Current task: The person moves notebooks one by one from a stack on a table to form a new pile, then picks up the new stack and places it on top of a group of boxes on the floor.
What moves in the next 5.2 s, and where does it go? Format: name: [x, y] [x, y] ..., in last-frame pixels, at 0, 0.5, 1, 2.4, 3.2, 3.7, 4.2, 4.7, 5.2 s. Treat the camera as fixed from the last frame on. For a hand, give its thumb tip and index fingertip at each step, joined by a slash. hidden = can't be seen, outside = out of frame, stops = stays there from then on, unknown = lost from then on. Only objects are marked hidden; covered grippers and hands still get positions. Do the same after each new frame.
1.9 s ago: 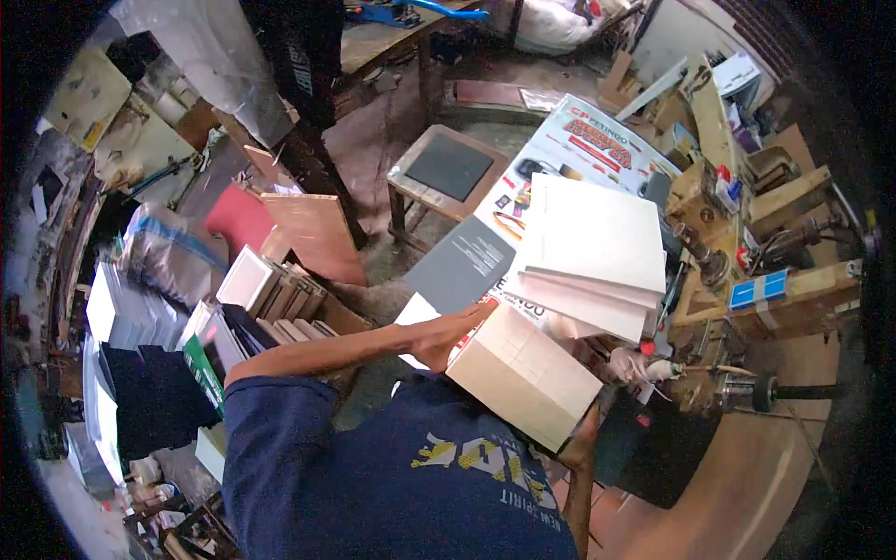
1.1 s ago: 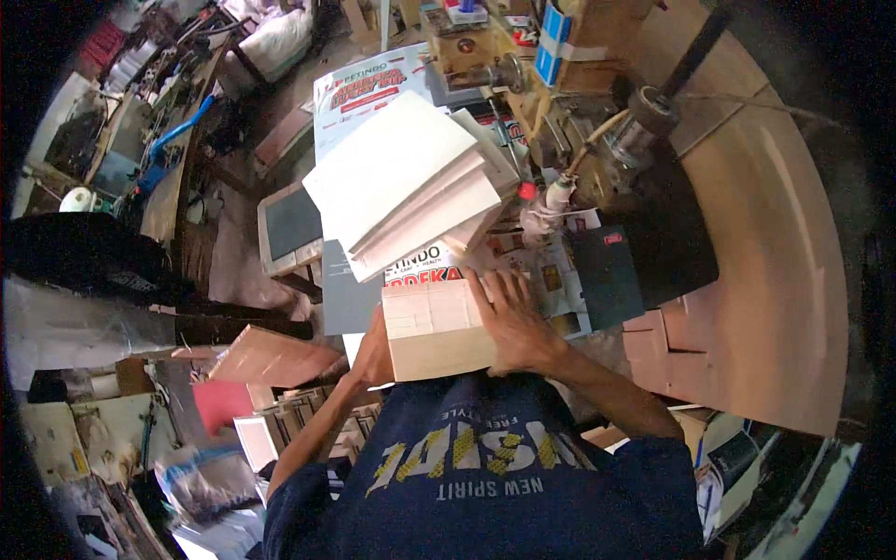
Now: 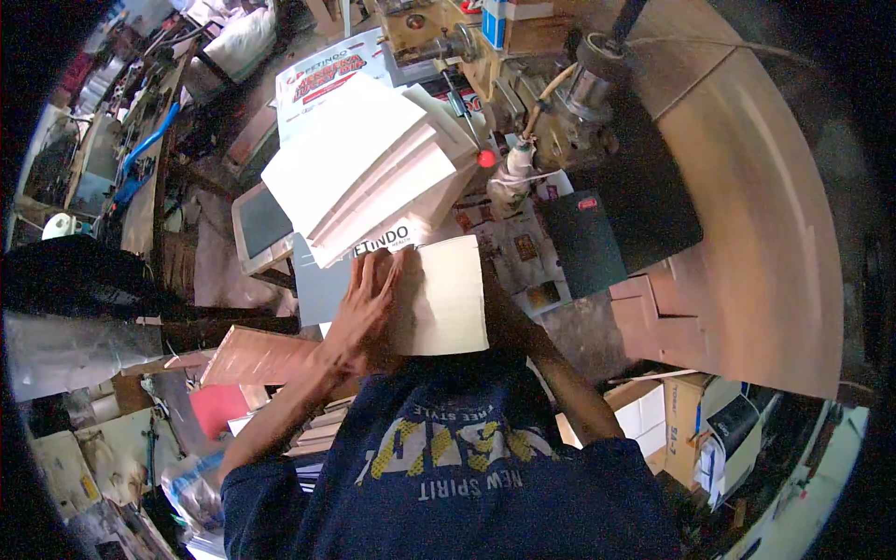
stack of cream notebooks: [427, 298] [431, 303] [441, 290] [443, 284] [464, 284] [457, 285] [462, 282] [471, 275] [541, 347]
left hand: [391, 318]/[400, 249] [398, 342]/[408, 249] [402, 336]/[403, 301] [394, 340]/[405, 299] [432, 315]/[449, 237] [437, 329]/[442, 281] [437, 333]/[445, 279] [440, 324]/[446, 270] [525, 361]/[520, 310]
right hand: [469, 336]/[473, 260] [473, 337]/[480, 261] [510, 337]/[512, 233] [497, 334]/[514, 241] [508, 332]/[521, 252] [504, 332]/[501, 227] [511, 316]/[515, 246] [511, 293]/[514, 253] [555, 370]/[552, 356]

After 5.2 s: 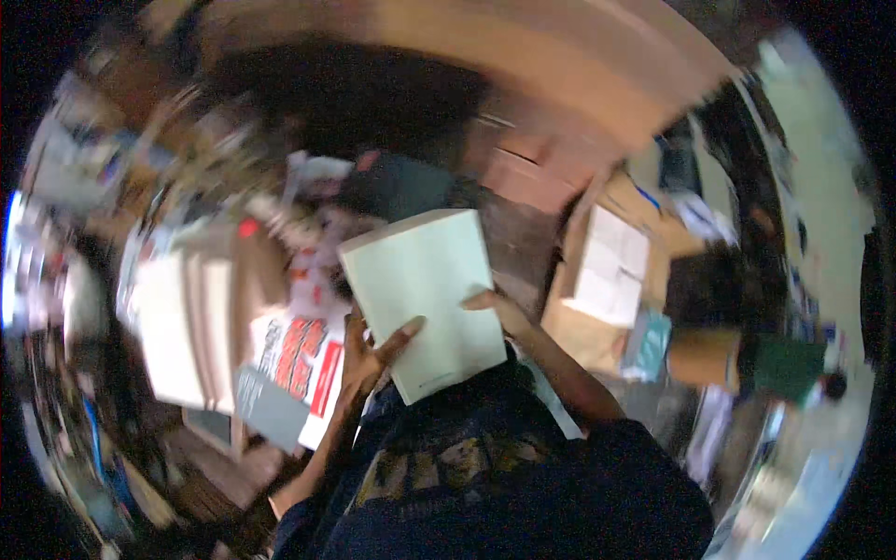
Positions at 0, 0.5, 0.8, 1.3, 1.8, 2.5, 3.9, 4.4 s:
stack of cream notebooks: [424, 301] [552, 288] [607, 255] [610, 243] [609, 245] [611, 242] stops
left hand: [413, 328]/[379, 296] [561, 281]/[540, 262] [612, 247]/[592, 231] [614, 232]/[589, 226] [610, 235]/[583, 225] [611, 228]/[586, 221] [586, 243]/[582, 234] [586, 236]/[585, 236]
right hand: [456, 302]/[449, 293] [574, 301]/[559, 301] [632, 274]/[617, 270] [632, 255]/[624, 255] [624, 253]/[621, 253] [624, 254]/[624, 256] [637, 231]/[618, 243] [635, 232]/[618, 246]

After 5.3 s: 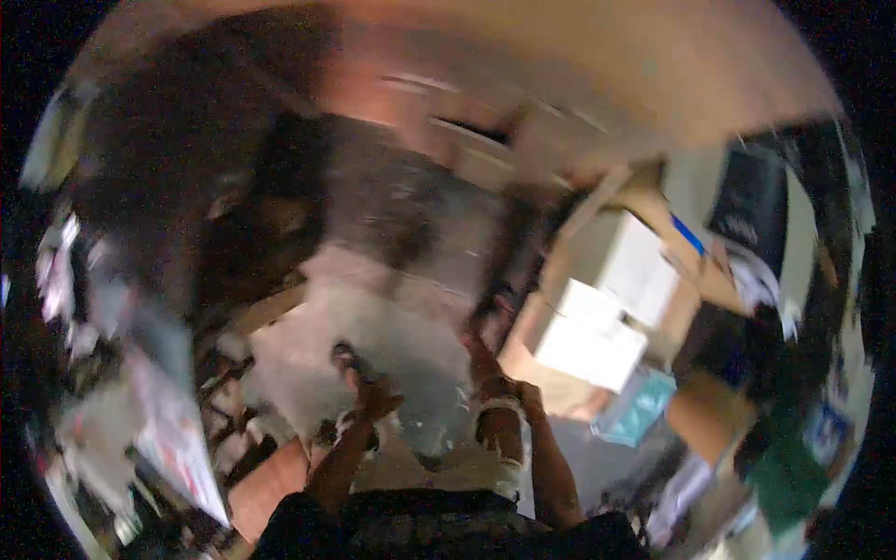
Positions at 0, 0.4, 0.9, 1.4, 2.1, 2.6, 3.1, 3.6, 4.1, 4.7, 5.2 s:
stack of cream notebooks: hidden [92, 450] [89, 445] [98, 459] [173, 472] [159, 462] [181, 464] [174, 483] [187, 476] [175, 477] [166, 484]
left hand: [409, 385]/[403, 386] [252, 524]/[256, 507] [102, 471]/[100, 443] [114, 481]/[114, 456] [195, 507]/[186, 473] [189, 505]/[139, 457] [157, 464]/[165, 438] [163, 481]/[166, 457] [173, 493]/[178, 468] [172, 483]/[143, 465] [166, 491]/[138, 473]
right hand: [516, 383]/[512, 385] [392, 368]/[393, 359] [121, 466]/[137, 457] [127, 433]/[141, 423] [201, 508]/[167, 447] [186, 469]/[146, 418] [203, 462]/[165, 428] [135, 439]/[138, 408] [172, 434]/[178, 413] [208, 473]/[156, 429] [200, 471]/[143, 437]

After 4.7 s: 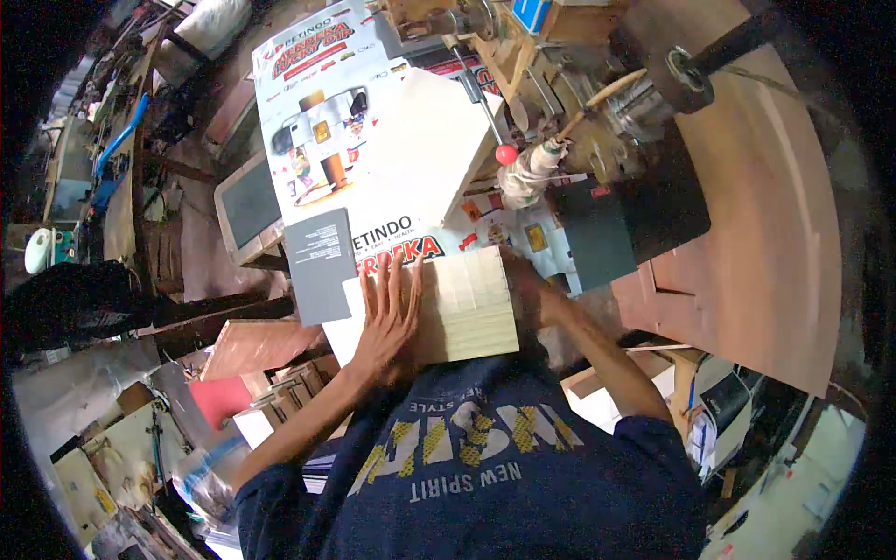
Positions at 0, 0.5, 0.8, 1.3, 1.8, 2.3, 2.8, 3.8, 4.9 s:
stack of cream notebooks: [441, 308] [432, 307] [440, 310] [451, 300] [453, 298] [438, 301] [473, 295] [599, 425] [592, 411]
left hand: [403, 307]/[419, 264] [393, 309]/[401, 263] [410, 338]/[408, 280] [421, 348]/[424, 300] [426, 348]/[413, 281] [408, 345]/[407, 299] [427, 343]/[423, 316] [606, 425]/[600, 400] [581, 378]/[595, 378]
right hand: [504, 333]/[494, 261] [496, 326]/[495, 257] [499, 355]/[485, 244] [513, 362]/[516, 243] [498, 339]/[500, 252] [484, 312]/[483, 247] [521, 348]/[527, 307] [601, 448]/[597, 441] [600, 425]/[594, 421]

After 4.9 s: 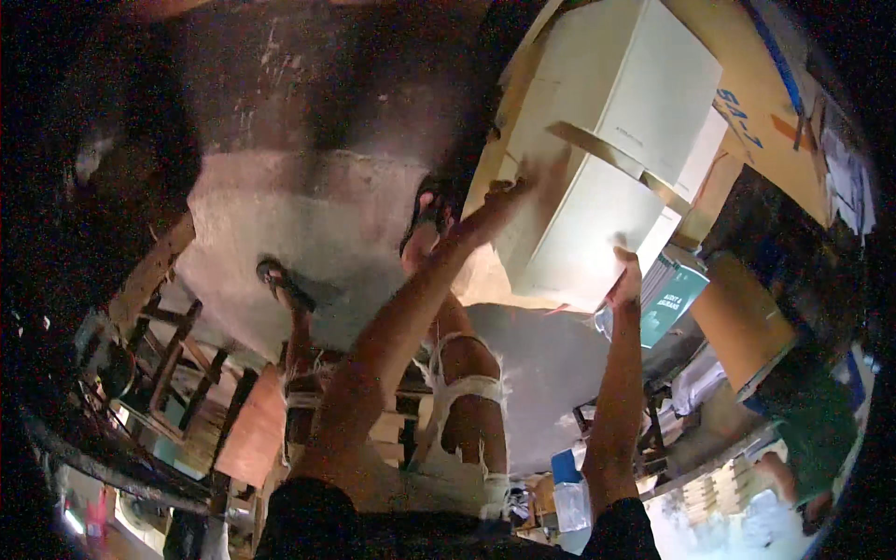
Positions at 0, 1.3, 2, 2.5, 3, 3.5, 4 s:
stack of cream notebooks: [581, 231] [588, 231] [573, 200] [591, 217] [552, 171] [554, 187] [598, 231]
left hand: [509, 186]/[532, 168] [565, 131]/[567, 140] [568, 90]/[570, 91] [580, 97]/[572, 102] [543, 75]/[546, 74] [539, 83]/[537, 86] [517, 156]/[514, 166]
right hand: [618, 247]/[605, 241] [611, 271]/[619, 254] [632, 242]/[625, 210] [623, 256]/[625, 219] [517, 275]/[515, 252] [533, 220]/[537, 203] [556, 269]/[581, 254]

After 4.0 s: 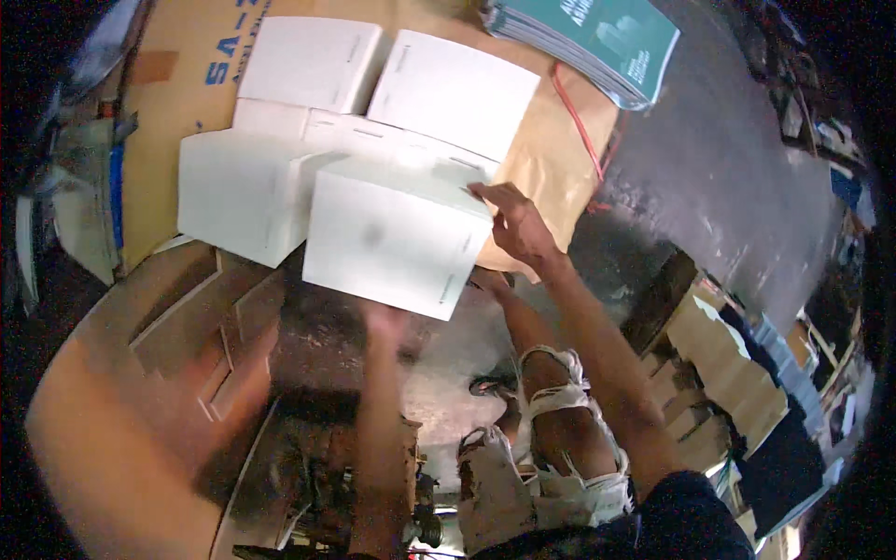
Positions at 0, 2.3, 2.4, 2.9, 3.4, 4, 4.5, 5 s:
left hand: [358, 274]/[380, 257] [377, 290]/[375, 276] [391, 353]/[392, 337] outside outside outside/[504, 553] outside outside
right hand: [495, 220]/[474, 187] [479, 113]/[455, 87] [507, 144]/[487, 102] [431, 544]/[416, 531] outside outside outside outside

